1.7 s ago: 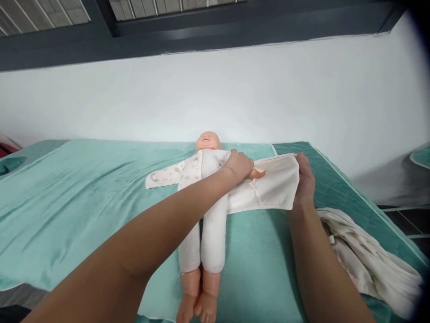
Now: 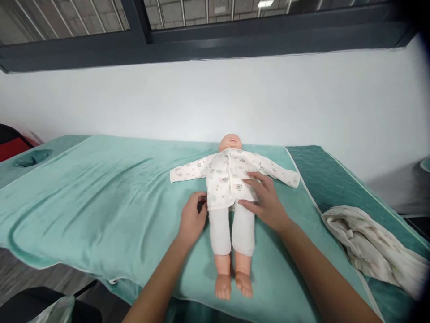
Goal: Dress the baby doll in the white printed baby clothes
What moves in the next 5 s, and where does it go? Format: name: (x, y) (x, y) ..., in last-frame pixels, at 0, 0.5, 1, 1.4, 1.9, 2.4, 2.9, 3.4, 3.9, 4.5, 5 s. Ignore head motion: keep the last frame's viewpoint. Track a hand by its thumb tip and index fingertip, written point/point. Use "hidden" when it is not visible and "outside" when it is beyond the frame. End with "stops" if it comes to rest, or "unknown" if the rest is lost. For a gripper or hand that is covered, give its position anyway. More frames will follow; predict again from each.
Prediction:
baby doll: (230, 197) (230, 197) (230, 197) (230, 197) (230, 197) (230, 197) (230, 197) (230, 197) (230, 197) (236, 186) (235, 186)
white printed baby shirt: (230, 177) (230, 177) (233, 181) (232, 179) (233, 179) (234, 179) (238, 178) (237, 179) (237, 180) (238, 169) (236, 169)
left hand: (205, 203)/(208, 196) (205, 213)/(209, 206) (202, 213)/(204, 212) (200, 209)/(201, 208) (202, 208)/(201, 207) (208, 209)/(207, 203) (212, 205)/(213, 198) (206, 209)/(207, 208) (209, 180)/(214, 180) (219, 162)/(222, 160) (187, 159)/(191, 155)
right hand: (241, 202)/(242, 182) (258, 204)/(253, 193) (279, 196)/(281, 189) (294, 174)/(298, 169) (300, 175)/(301, 165) (263, 217)/(263, 197) (269, 209)/(265, 199) (272, 213)/(266, 197) (269, 184)/(265, 183) (257, 166)/(259, 160) (275, 163)/(275, 159)

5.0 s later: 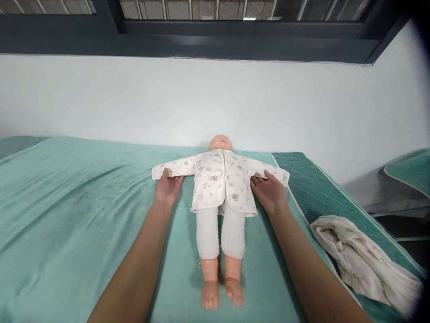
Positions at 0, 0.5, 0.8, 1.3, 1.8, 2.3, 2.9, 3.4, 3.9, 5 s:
left hand: (168, 168)/(173, 163) (156, 172)/(145, 166) (182, 178)/(173, 165) (194, 216)/(194, 200) (192, 218)/(193, 209) (202, 199)/(202, 196) (170, 200)/(165, 196) (179, 216)/(179, 212) (197, 250)/(198, 244) unknown

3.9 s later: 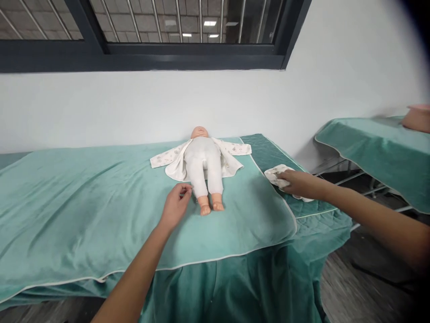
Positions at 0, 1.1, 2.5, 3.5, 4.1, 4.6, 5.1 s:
white printed baby pants: (284, 179) (182, 188) (199, 185) (207, 183) (199, 184) (206, 180) (207, 177)
left hand: (192, 188)/(192, 188) (164, 93)/(161, 99) (196, 121)/(195, 134) (209, 159)/(212, 150) (190, 145)/(201, 142) (196, 160)/(206, 150) (215, 153)/(210, 160)
right hand: (283, 184)/(277, 180) (189, 124)/(201, 114) (196, 148)/(203, 159) (209, 137)/(199, 149) (211, 158)/(197, 167) (215, 134)/(198, 142) (228, 138)/(207, 147)

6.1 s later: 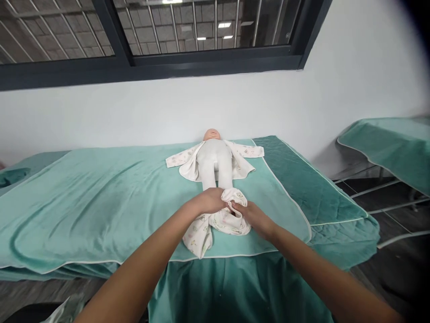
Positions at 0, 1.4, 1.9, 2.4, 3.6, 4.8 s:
white printed baby pants: (218, 220) (219, 210) (221, 196) (225, 195) (213, 176) (214, 183)
left hand: (230, 206)/(231, 202) (238, 204)/(242, 193) (222, 185)/(226, 182) (227, 192)/(227, 187) (214, 164)/(212, 166) (215, 175)/(215, 171)
right hand: (233, 202)/(226, 205) (240, 194)/(240, 191) (241, 185)/(239, 181) (244, 182)/(242, 179) (214, 167)/(214, 169) (214, 165)/(212, 167)

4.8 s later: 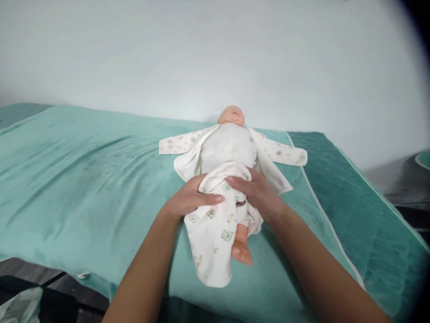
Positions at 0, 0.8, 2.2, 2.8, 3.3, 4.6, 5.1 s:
baby doll: (228, 161) (228, 161) (228, 161) (230, 173) (231, 175) (228, 168) (228, 168)
white printed baby pants: (219, 214) (222, 209) (218, 223) (220, 254) (214, 258) (217, 215) (221, 219)
left hand: (224, 198)/(226, 185) (225, 209)/(223, 197) (212, 216)/(214, 209) (216, 303)/(216, 260) (199, 275)/(203, 254) (202, 189)/(199, 195) (201, 198)/(200, 198)
right hand: (227, 180)/(222, 179) (225, 183)/(219, 179) (219, 206)/(220, 202) (223, 235)/(218, 225) (213, 250)/(226, 235) (227, 199)/(229, 200) (247, 197)/(251, 203)

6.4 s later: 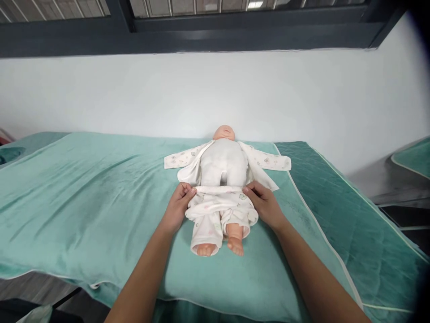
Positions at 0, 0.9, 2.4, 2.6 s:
white printed baby pants: (220, 213) (223, 199) (221, 203) (221, 203)
left hand: (195, 189)/(192, 194) (199, 164)/(195, 168) (195, 162)/(191, 160) (182, 161)/(181, 162)
right hand: (244, 189)/(248, 197) (250, 170)/(251, 176) (246, 179)/(247, 179) (256, 173)/(260, 171)

